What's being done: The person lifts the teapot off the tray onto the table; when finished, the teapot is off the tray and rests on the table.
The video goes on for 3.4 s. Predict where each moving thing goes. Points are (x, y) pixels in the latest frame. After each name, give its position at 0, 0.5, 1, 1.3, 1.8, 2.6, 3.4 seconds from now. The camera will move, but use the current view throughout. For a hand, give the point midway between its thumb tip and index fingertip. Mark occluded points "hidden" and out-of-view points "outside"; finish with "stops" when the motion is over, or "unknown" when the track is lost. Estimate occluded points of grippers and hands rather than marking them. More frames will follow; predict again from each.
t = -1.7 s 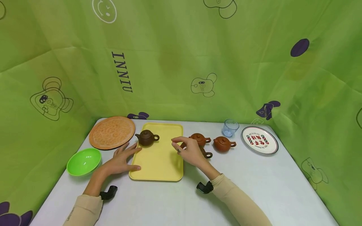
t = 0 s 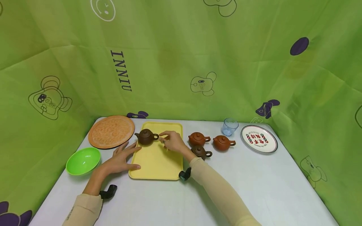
dark brown clay teapot: (146, 137) (146, 137) (146, 137) (146, 137) (148, 136) (155, 135) (181, 134)
right hand: (158, 138) (156, 137) (154, 135) (154, 135) (156, 134) (166, 133) (193, 133)

